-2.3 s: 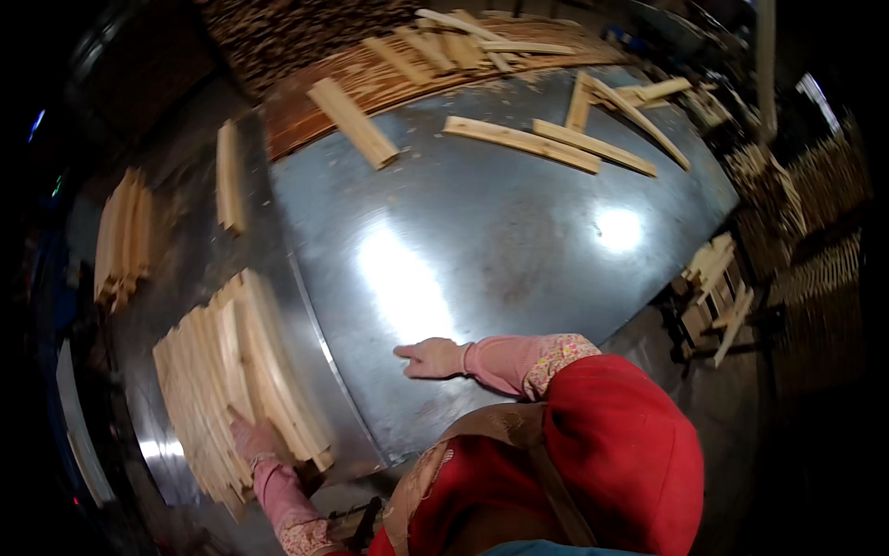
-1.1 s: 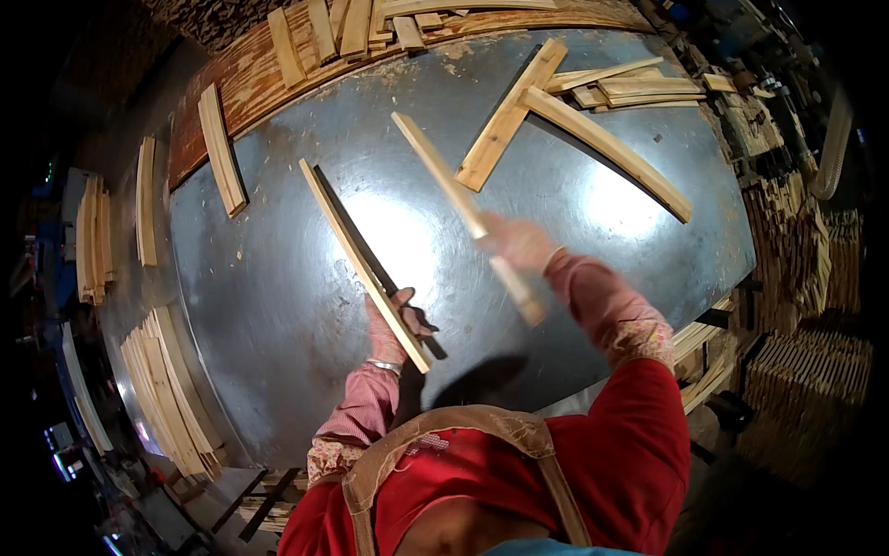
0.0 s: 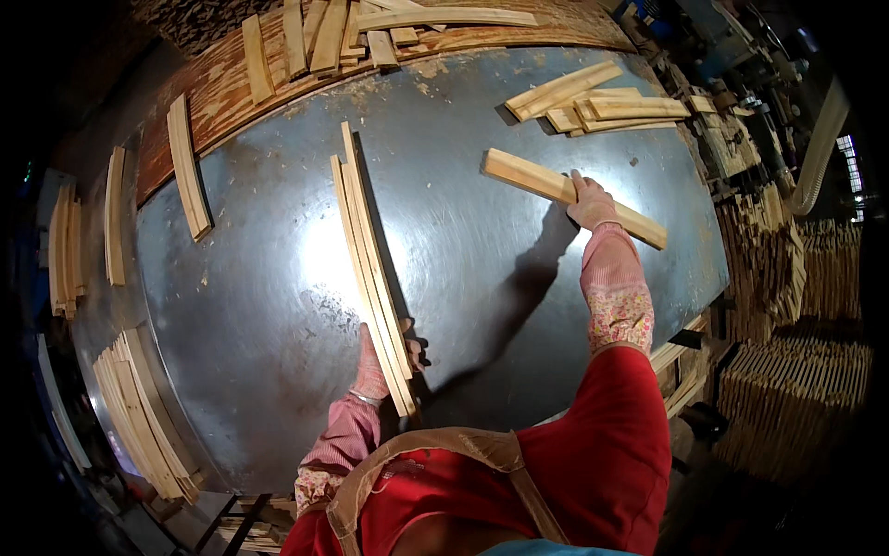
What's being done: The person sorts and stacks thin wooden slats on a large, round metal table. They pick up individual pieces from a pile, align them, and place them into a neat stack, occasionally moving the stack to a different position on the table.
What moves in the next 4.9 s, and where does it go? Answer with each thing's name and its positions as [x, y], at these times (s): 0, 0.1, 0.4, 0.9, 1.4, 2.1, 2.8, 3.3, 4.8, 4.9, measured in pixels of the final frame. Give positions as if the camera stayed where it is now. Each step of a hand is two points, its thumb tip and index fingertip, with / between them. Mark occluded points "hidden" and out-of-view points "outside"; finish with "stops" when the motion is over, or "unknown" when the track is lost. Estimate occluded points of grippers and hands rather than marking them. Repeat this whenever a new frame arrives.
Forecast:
bundle of wooden slats: [372, 278] [371, 272] [379, 250] [358, 191] [359, 127] [409, 236] [362, 280] [174, 395] stops
curved wooden slat: [575, 195] [551, 185] [411, 242] hidden hidden hidden hidden hidden hidden hidden
flat pale wooden slat: [447, 17] [447, 17] [447, 17] [447, 17] [447, 17] [502, 24] [392, 138] [283, 206] hidden hidden
pair of pale wooden slats: [563, 90] [563, 90] [563, 90] [573, 101] [566, 142] [576, 169] stops
left hand: [355, 322]/[410, 322] [354, 319]/[409, 320] [365, 313]/[421, 297] [374, 286]/[373, 276] [331, 179]/[315, 146] [379, 352]/[376, 326] [366, 343]/[354, 314] [221, 448]/[198, 447] [214, 468]/[190, 464] [217, 468]/[193, 463]
right hand: [568, 203]/[573, 171] [544, 198]/[543, 167] [397, 189]/[401, 172] [527, 164]/[543, 143] [559, 230]/[578, 204] [466, 26]/[473, 33] [427, 231]/[445, 191] [354, 302]/[373, 256] [142, 268]/[150, 251] [166, 253]/[174, 232]

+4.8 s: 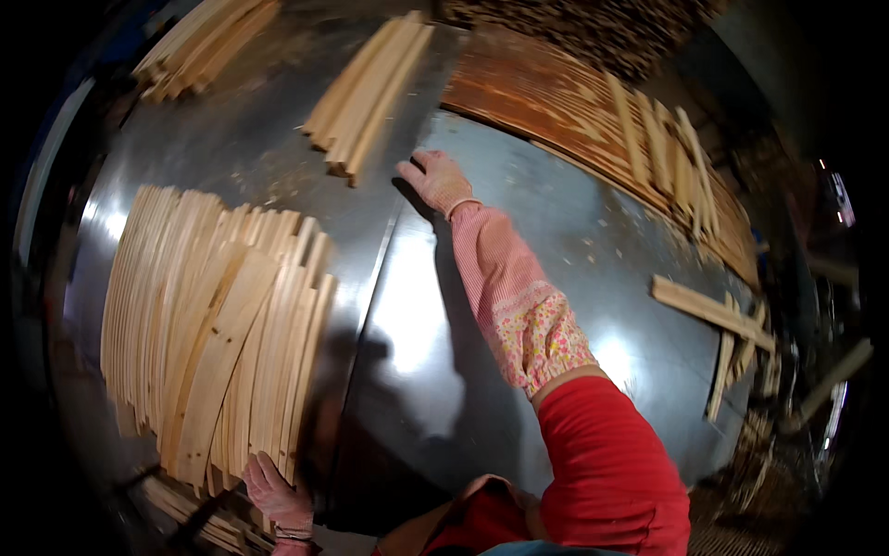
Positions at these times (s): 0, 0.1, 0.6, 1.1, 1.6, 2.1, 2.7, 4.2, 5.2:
pair of pale wooden slats: [724, 359] [724, 359] [724, 359] [735, 340] [719, 348] [658, 460] [658, 460] [406, 400] hidden
knotty wooden slat: hidden hidden [652, 283] [647, 285] [693, 282] [603, 405] [534, 399] [371, 413] [306, 398]
long wooden slat: hidden hidden [726, 316] [726, 316] [726, 316] [685, 347] [574, 400] hidden hidden
left hand: [289, 471]/[255, 453] [290, 472]/[254, 451] [426, 418]/[408, 383] [612, 279]/[628, 254] [659, 312]/[654, 286] [597, 410]/[597, 412] [539, 425]/[512, 411] [403, 493]/[362, 476] [549, 443]/[546, 425]
right hand: [401, 167]/[415, 159] [461, 191]/[476, 179] [622, 406]/[632, 389] [712, 355]/[728, 350] [691, 345]/[700, 329] [698, 342]/[691, 342] [556, 497]/[552, 461] [404, 371]/[409, 375] [715, 283]/[706, 280]

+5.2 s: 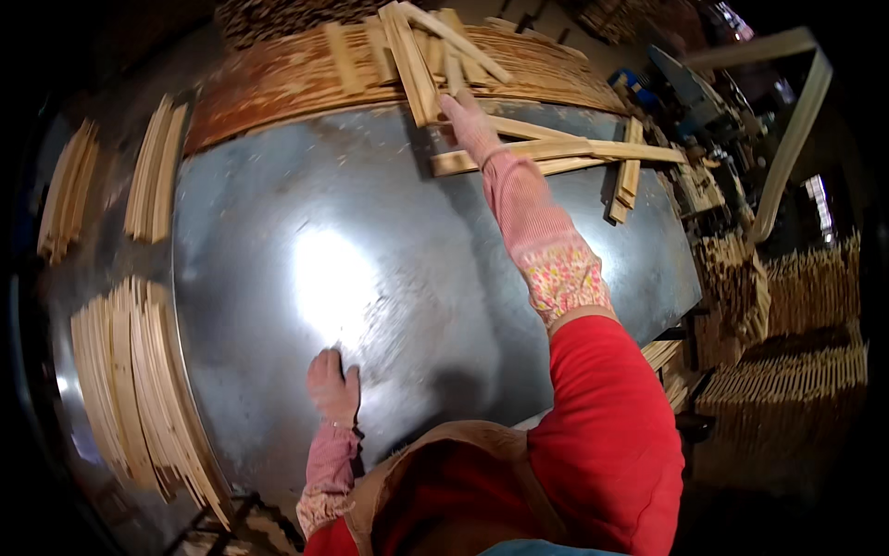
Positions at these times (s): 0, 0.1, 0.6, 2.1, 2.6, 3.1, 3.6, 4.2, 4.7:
tan wooden slat: [507, 154] [507, 154] [505, 130] [416, 262] [374, 247] [268, 313] [200, 427] hidden hidden
wide curved wooden slat: [521, 129] [521, 129] [521, 129] [521, 129] [435, 195] [350, 302] [184, 411] hidden hidden
golden wooden slat: hidden [631, 148] [564, 148] [378, 251] [332, 262] [191, 171] stops
knotty wooden slat: hidden [544, 295] [544, 295] [544, 295] [544, 295] [544, 295] [548, 290] [477, 279] [512, 189]
left hand: [357, 369]/[339, 352] [349, 365]/[328, 350] [421, 213]/[408, 172] [401, 284]/[409, 289] [354, 280]/[361, 277] [304, 275]/[276, 272] [215, 446]/[185, 430] [462, 344]/[451, 335] [475, 242]/[464, 238]
right hand: [433, 129]/[438, 133] [481, 123]/[494, 108] [562, 141]/[570, 134] [448, 334]/[430, 305] [484, 228]/[482, 207] [374, 333]/[374, 316] [458, 330]/[474, 313] [525, 287]/[534, 272] [604, 188]/[624, 188]

